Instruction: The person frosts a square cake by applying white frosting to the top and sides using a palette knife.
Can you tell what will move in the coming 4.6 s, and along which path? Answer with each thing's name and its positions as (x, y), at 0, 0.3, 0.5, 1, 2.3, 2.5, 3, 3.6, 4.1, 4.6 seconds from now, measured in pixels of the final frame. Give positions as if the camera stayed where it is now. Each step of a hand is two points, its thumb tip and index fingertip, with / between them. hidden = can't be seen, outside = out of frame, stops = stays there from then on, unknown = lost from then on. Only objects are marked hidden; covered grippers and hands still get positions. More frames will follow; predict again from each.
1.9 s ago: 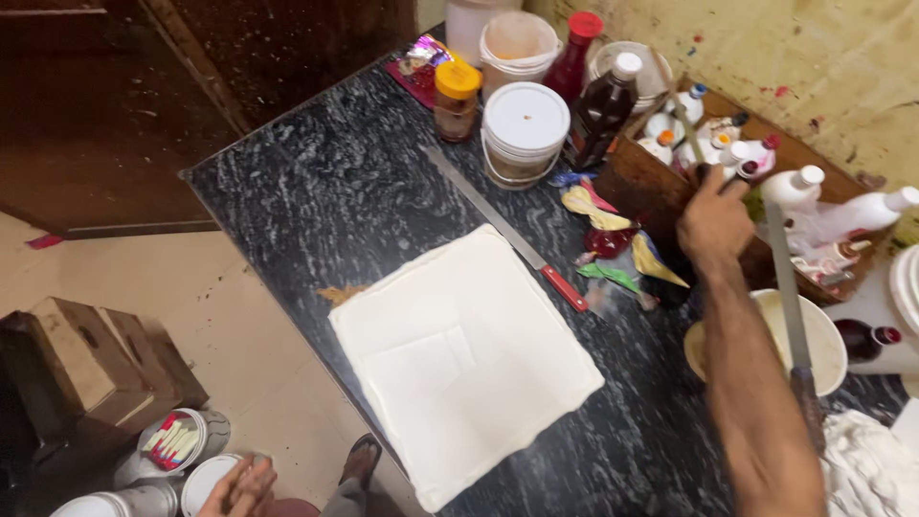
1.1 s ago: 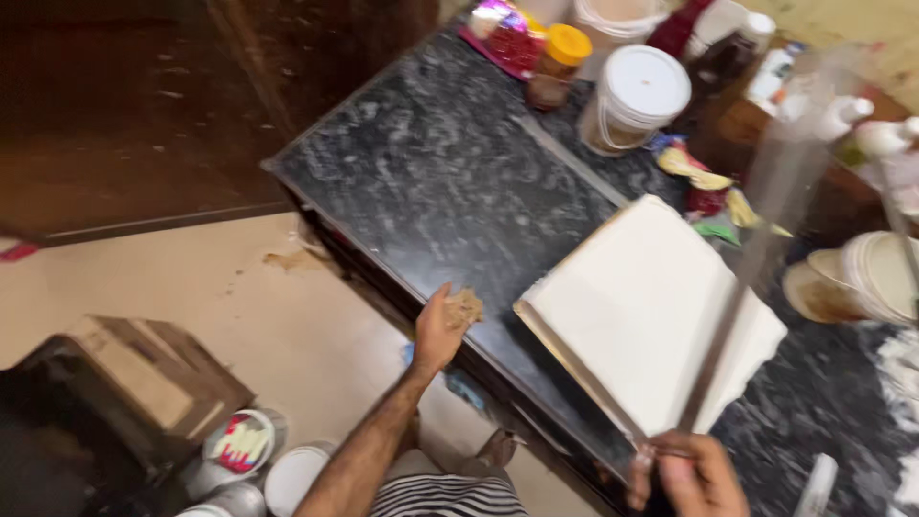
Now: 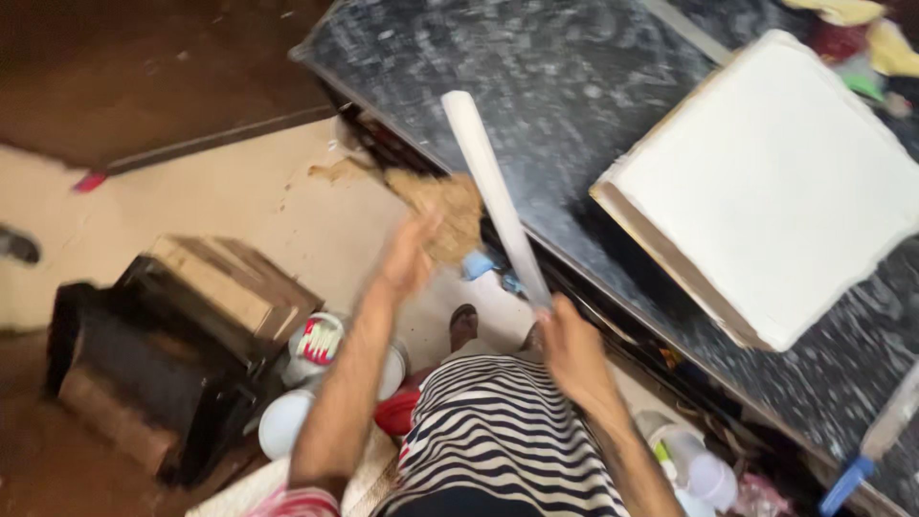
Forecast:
long black-handled palette knife: (505, 223) (465, 243) (483, 307) (469, 238) (573, 361) (575, 400) (855, 265) (792, 263) (734, 274) (847, 288)
crumpled brown rag: (442, 213) (492, 269) (408, 199) (496, 282) (590, 117) stops
square white frosted cake on a gold board: (775, 187) (775, 187) (775, 187) (775, 187) (775, 187) (775, 187) (731, 157) (741, 161) (729, 168) (739, 173)
left hand: (431, 208)/(444, 196) (471, 260)/(468, 251) (416, 204)/(416, 200) (492, 317)/(485, 272) (521, 289)/(516, 280) (442, 237)/(449, 242) (578, 266)/(577, 223) (585, 270)/(586, 223) (608, 306)/(605, 260) (548, 254)/(577, 232)
right hand: (542, 312)/(549, 325) (506, 324)/(513, 318) (521, 368)/(529, 370) (500, 324)/(510, 304) (636, 440)/(644, 436) (684, 500)/(678, 486) (830, 361)/(856, 332) (803, 356)/(816, 321) (752, 394)/(748, 352) (843, 375)/(860, 344)

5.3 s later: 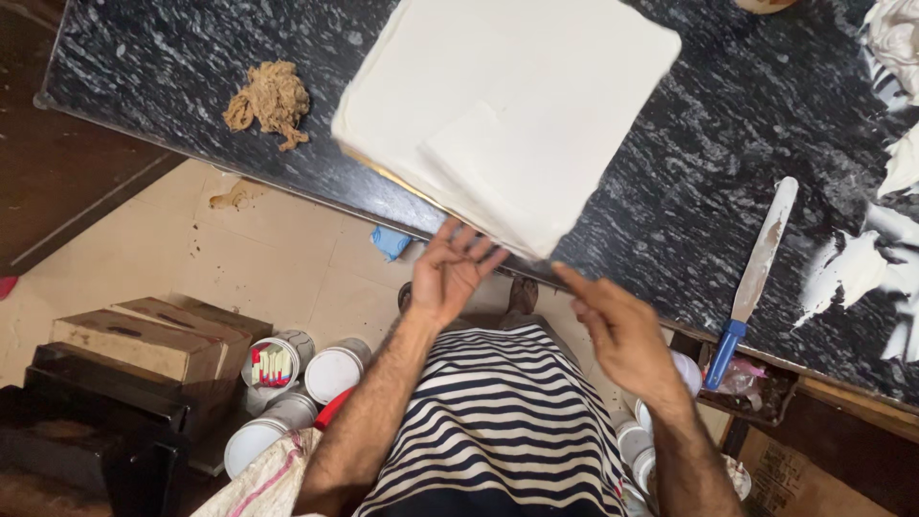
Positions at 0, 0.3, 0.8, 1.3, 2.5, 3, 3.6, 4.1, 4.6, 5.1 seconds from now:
long black-handled palette knife: (495, 223) (690, 169) (599, 181) (646, 168) (677, 211) (719, 226) (667, 64) (627, 74) (521, 128) (439, 209)
square white frosted cake on a gold board: (505, 89) (521, 68) (537, 87) (526, 71) (446, 67) (464, 69) (486, 41) (443, 38) (399, 73) (399, 105)
left hand: (456, 253)/(466, 205) (385, 220)/(408, 198) (410, 234)/(434, 188) (424, 219)/(482, 216) (349, 209)/(413, 178) (365, 188)/(398, 158) (367, 183)/(405, 155) (368, 180)/(404, 154) (373, 182)/(406, 154) (358, 183)/(405, 152)
right hand: (574, 304)/(559, 264) (700, 274)/(716, 235) (633, 271)/(634, 230) (660, 279)/(664, 235) (670, 316)/(683, 280) (685, 289)/(713, 249) (698, 175)/(703, 133) (672, 177)/(668, 139) (583, 226)/(571, 183) (526, 300)/(516, 262)

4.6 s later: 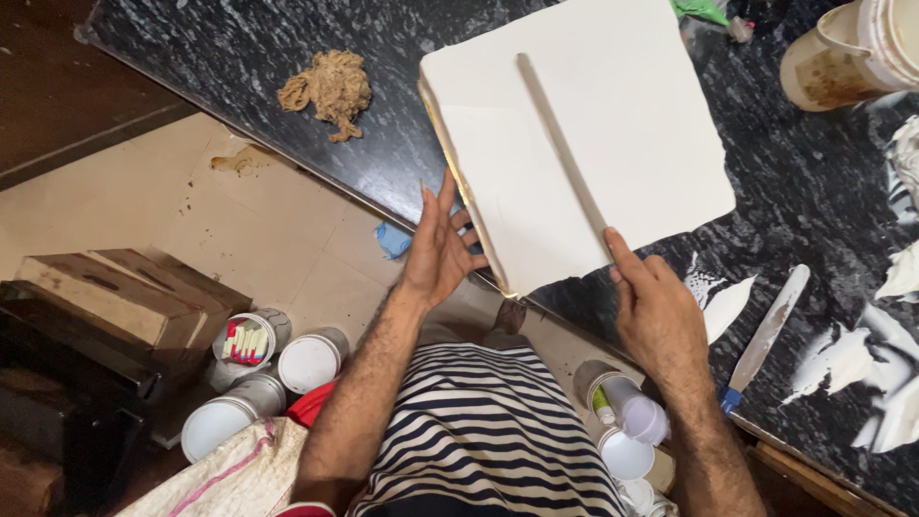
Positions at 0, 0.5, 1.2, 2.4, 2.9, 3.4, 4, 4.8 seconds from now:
long black-handled palette knife: (573, 172) (477, 231) (693, 308) (562, 230) (671, 235) (715, 241) (562, 245) (642, 297)
square white frosted cake on a gold board: (577, 132) (580, 134) (563, 138) (578, 134) (572, 129) (557, 134) (576, 137) (580, 124)
left hand: (423, 196)/(450, 172) (408, 194)/(451, 170) (413, 195)/(439, 170) (430, 186)/(450, 165) (418, 232)/(486, 212) (367, 206)/(455, 196) (400, 209)/(476, 198) (387, 205)/(462, 197)
right hand: (616, 274)/(611, 231) (548, 334)/(542, 295) (669, 359)/(690, 330) (603, 336)/(605, 296) (652, 356)/(658, 309) (706, 333)/(722, 302) (593, 347)/(593, 308) (621, 355)/(637, 327)

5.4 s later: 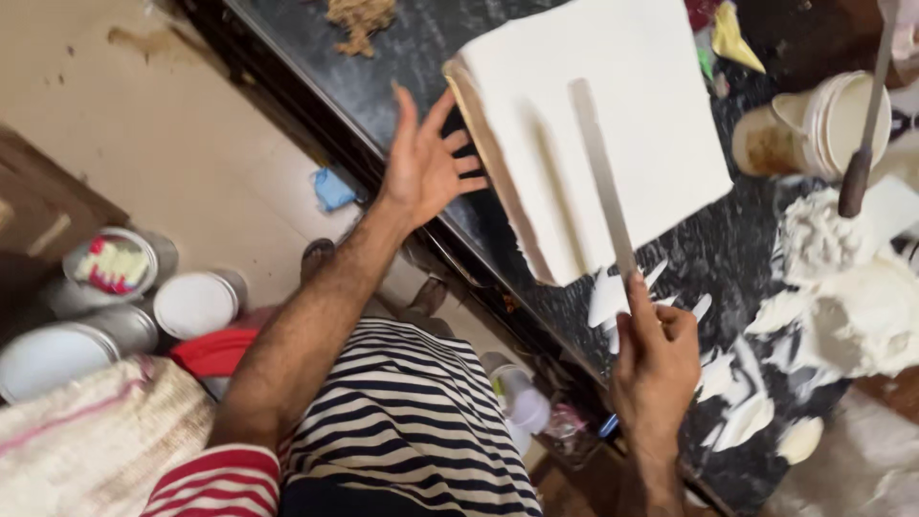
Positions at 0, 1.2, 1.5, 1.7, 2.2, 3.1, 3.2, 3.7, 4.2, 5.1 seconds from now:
long black-handled palette knife: (612, 208) (685, 320) (591, 297) (729, 280) (573, 186) (590, 294) (607, 303) (594, 216) (590, 284) (645, 336)
square white frosted cake on a gold board: (596, 126) (598, 151) (600, 116) (609, 124) (608, 143) (620, 155) (626, 138) (612, 148) (615, 137) (618, 158)
left hand: (390, 96)/(450, 88) (393, 99)/(451, 94) (388, 110)/(473, 111) (388, 118)/(465, 109) (405, 116)/(473, 105) (421, 134)/(484, 122) (421, 149)/(484, 136) (418, 124)/(477, 114) (427, 105)/(478, 95) (427, 153)/(472, 137)
right hand: (621, 320)/(635, 279) (641, 372)/(660, 362) (571, 346)/(586, 324) (675, 365)/(698, 337) (637, 273)/(616, 238) (564, 359)/(582, 326) (582, 345)/(595, 334) (643, 321)/(627, 283) (666, 362)/(635, 325) (633, 381)/(643, 357)

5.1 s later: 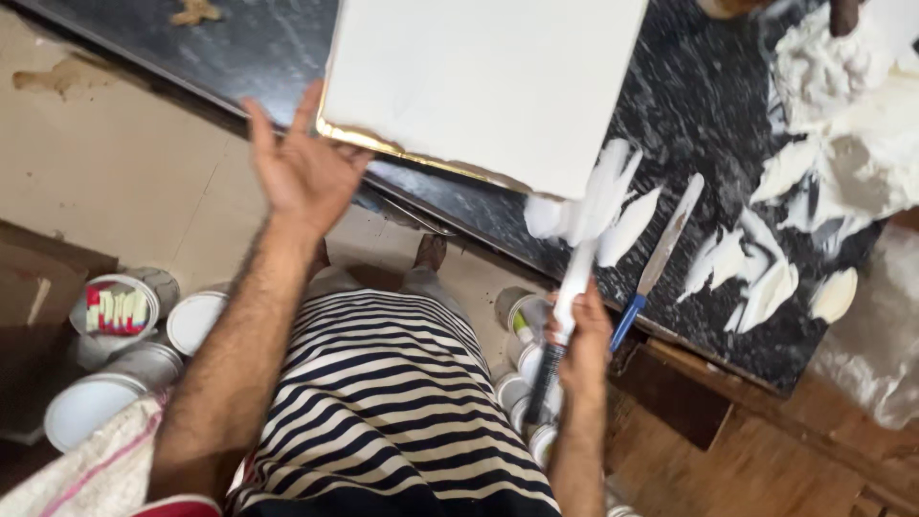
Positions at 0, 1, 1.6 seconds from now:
long black-handled palette knife: (584, 251) (512, 223) (657, 252)
square white frosted cake on a gold board: (481, 57) (471, 52) (472, 78)
left hand: (238, 109)/(316, 79) (253, 78)/(328, 53) (278, 146)/(347, 125)
right hand: (580, 302)/(588, 274) (604, 273)/(559, 247) (610, 327)/(637, 300)

